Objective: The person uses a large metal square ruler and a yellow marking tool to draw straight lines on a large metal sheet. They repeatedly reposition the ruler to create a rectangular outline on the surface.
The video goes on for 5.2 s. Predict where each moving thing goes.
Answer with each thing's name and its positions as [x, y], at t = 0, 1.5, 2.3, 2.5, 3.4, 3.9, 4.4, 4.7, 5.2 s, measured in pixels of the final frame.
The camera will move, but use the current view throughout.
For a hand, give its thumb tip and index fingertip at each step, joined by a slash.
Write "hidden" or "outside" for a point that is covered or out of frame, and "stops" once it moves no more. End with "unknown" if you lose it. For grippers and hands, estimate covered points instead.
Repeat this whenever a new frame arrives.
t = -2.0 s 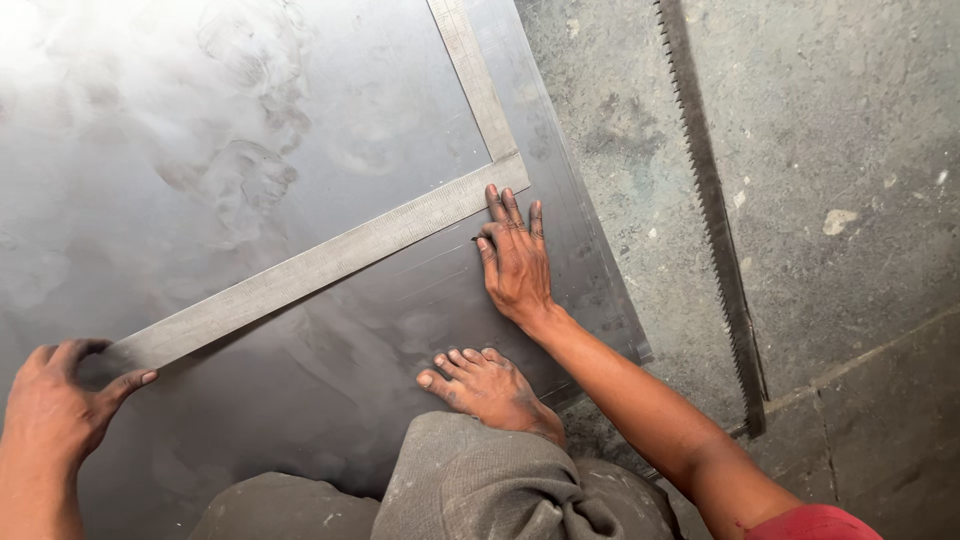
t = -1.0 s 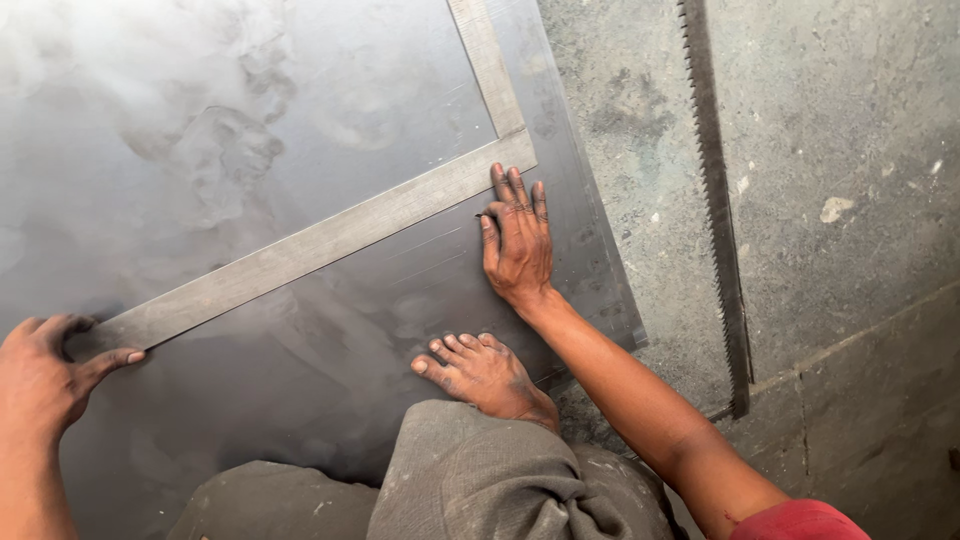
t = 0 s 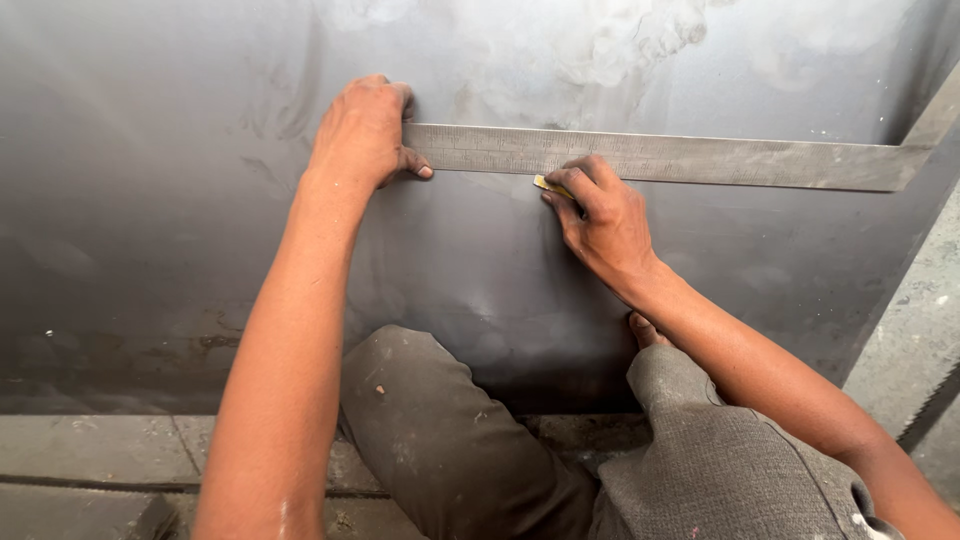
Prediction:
small yellow marking tool: [549, 186] [544, 183] [563, 226] [558, 211] [540, 191] [530, 180] [534, 191] [524, 184] [517, 181]
right hand: [547, 195]/[550, 184] [548, 194]/[553, 187] [567, 231]/[566, 219] [562, 220]/[564, 207] [557, 265]/[549, 270] [538, 190]/[541, 183] [531, 210]/[531, 195] [524, 192]/[528, 183] [519, 192]/[527, 185]

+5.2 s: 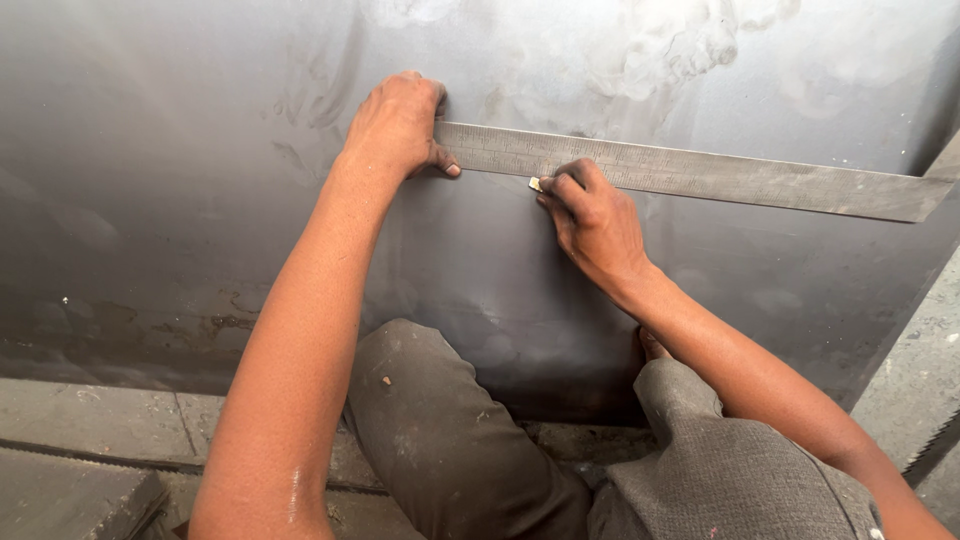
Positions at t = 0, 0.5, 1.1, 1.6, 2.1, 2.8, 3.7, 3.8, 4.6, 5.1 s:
metal L-shaped square ruler: [701, 175] [700, 175] [695, 179] [713, 187] [668, 171] [314, 139] [335, 138] [334, 138] [365, 140] [357, 138]
small yellow marking tool: [538, 186] [532, 262] [536, 187] hidden hidden [468, 178] [457, 196] [459, 197] [250, 183] [227, 154]
left hand: [454, 180]/[433, 112] [455, 174]/[434, 109] [449, 183]/[430, 118] [443, 185]/[432, 124] [460, 172]/[443, 123] [64, 143]/[28, 88] [98, 138]/[59, 85] [102, 140]/[68, 81] [119, 145]/[97, 85] [128, 146]/[104, 86]
right hand: [540, 197]/[548, 190] [540, 262]/[538, 254] [542, 197]/[546, 192] [576, 181]/[566, 181] outside [470, 184]/[480, 170] [460, 204]/[463, 200] [461, 203]/[463, 197] [248, 191]/[249, 177] [231, 161]/[233, 156]

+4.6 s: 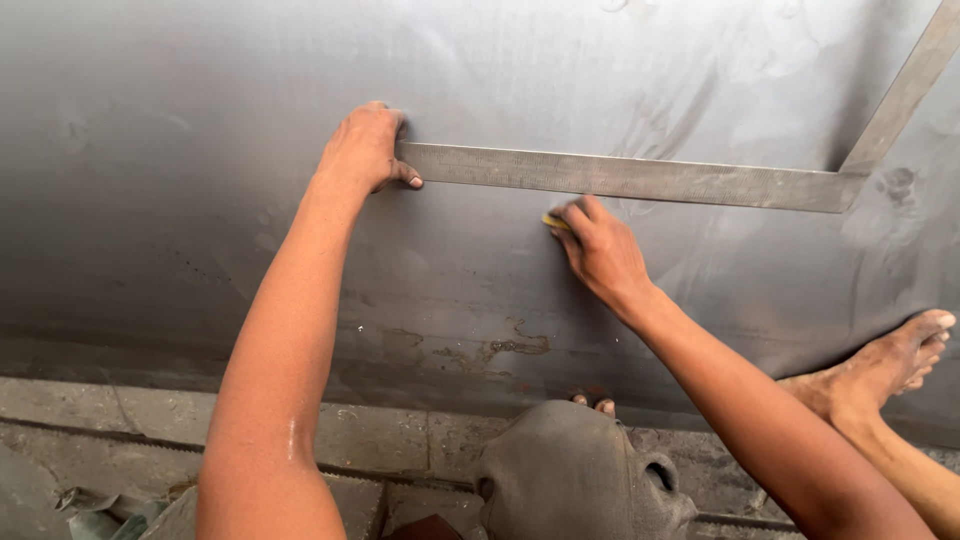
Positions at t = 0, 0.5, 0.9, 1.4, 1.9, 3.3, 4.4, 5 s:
small yellow marking tool: [555, 222] [535, 197] [534, 195] [520, 196] hidden [506, 196] [508, 195] [494, 255]
right hand: [552, 229]/[554, 217] [538, 203]/[541, 199] [535, 204]/[541, 200] [521, 205]/[525, 197] [533, 292]/[539, 288] [508, 205]/[511, 194] [504, 202]/[507, 190] [508, 254]/[501, 251]

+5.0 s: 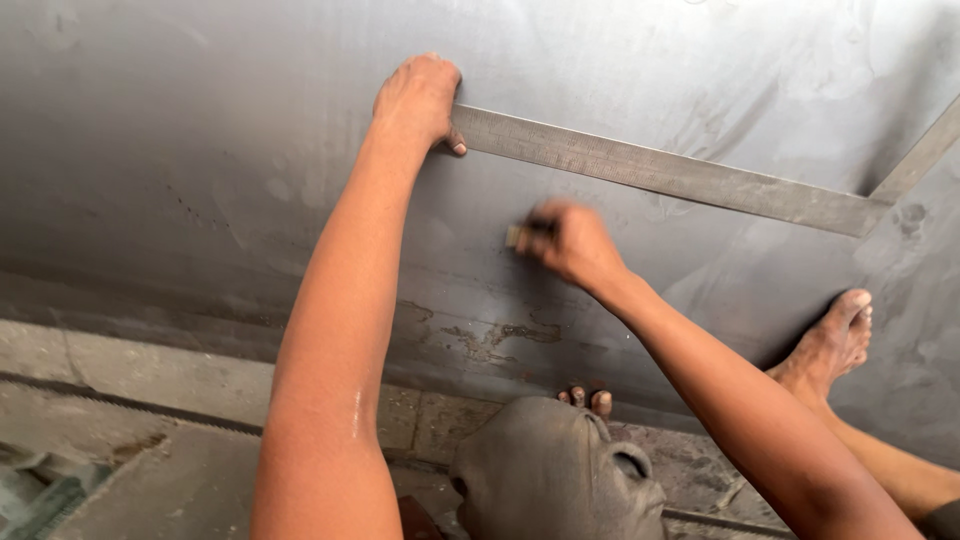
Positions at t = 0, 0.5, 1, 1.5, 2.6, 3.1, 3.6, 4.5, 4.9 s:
small yellow marking tool: [521, 237] [528, 170] [535, 185] [528, 181] hidden [521, 166] [528, 190] [526, 179] [525, 174]
right hand: [534, 238]/[528, 234] [533, 177]/[536, 173] [535, 200]/[535, 189] [532, 218]/[538, 214] [515, 234]/[514, 230] [528, 175]/[531, 169] [531, 203]/[531, 191] [516, 275]/[523, 266] [516, 178]/[521, 162]

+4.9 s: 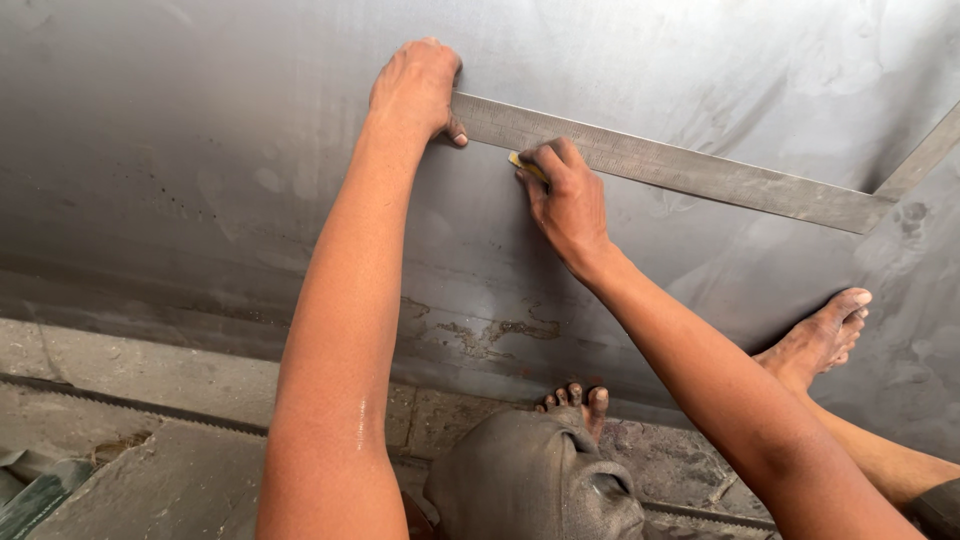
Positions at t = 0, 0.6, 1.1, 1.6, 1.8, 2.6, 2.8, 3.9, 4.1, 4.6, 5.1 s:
small yellow marking tool: [526, 166] [515, 254] [540, 192] [512, 159] [507, 156] [504, 153] [507, 162] [505, 154] [504, 155] [514, 220] [513, 199]
right hand: [517, 170]/[523, 154] [528, 257]/[527, 245] [540, 199]/[540, 188] [507, 166]/[512, 152] [508, 166]/[513, 155] [511, 163]/[514, 158] [519, 194]/[526, 192] [508, 165]/[512, 154] [510, 161]/[513, 154] [521, 233]/[521, 227] [518, 207]/[512, 193]

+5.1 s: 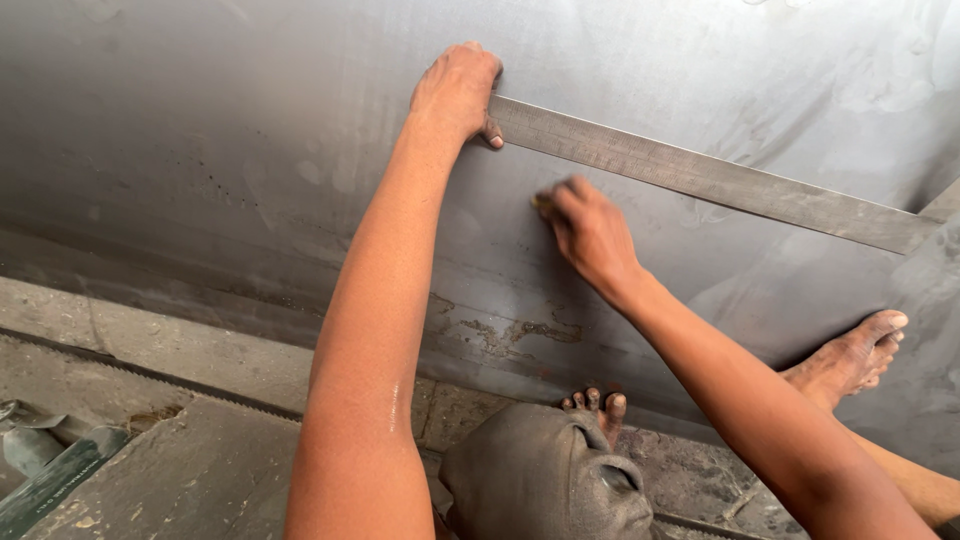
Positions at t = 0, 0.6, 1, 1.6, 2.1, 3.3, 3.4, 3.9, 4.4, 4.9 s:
metal L-shaped square ruler: [717, 181] [715, 181] [713, 180] [715, 182] [744, 197] [614, 143] [543, 124] [335, 85] [343, 90] [383, 99]
small yellow marking tool: [543, 202] [521, 155] [519, 154] [515, 153] outside hidden hidden [453, 138] [458, 140] [452, 132]
left hand: [493, 150]/[486, 88] [496, 149]/[489, 86] [498, 146]/[492, 81] [494, 152]/[488, 91] [491, 159]/[484, 100] [430, 134]/[424, 97] [305, 77]/[305, 22] [82, 44]/outside [102, 52]/outside [158, 60]/[145, 14]
right hand: [548, 210]/[543, 196] [518, 165]/[522, 151] [523, 221]/[530, 217] [521, 164]/[524, 157] [685, 13]/[687, 4] unknown

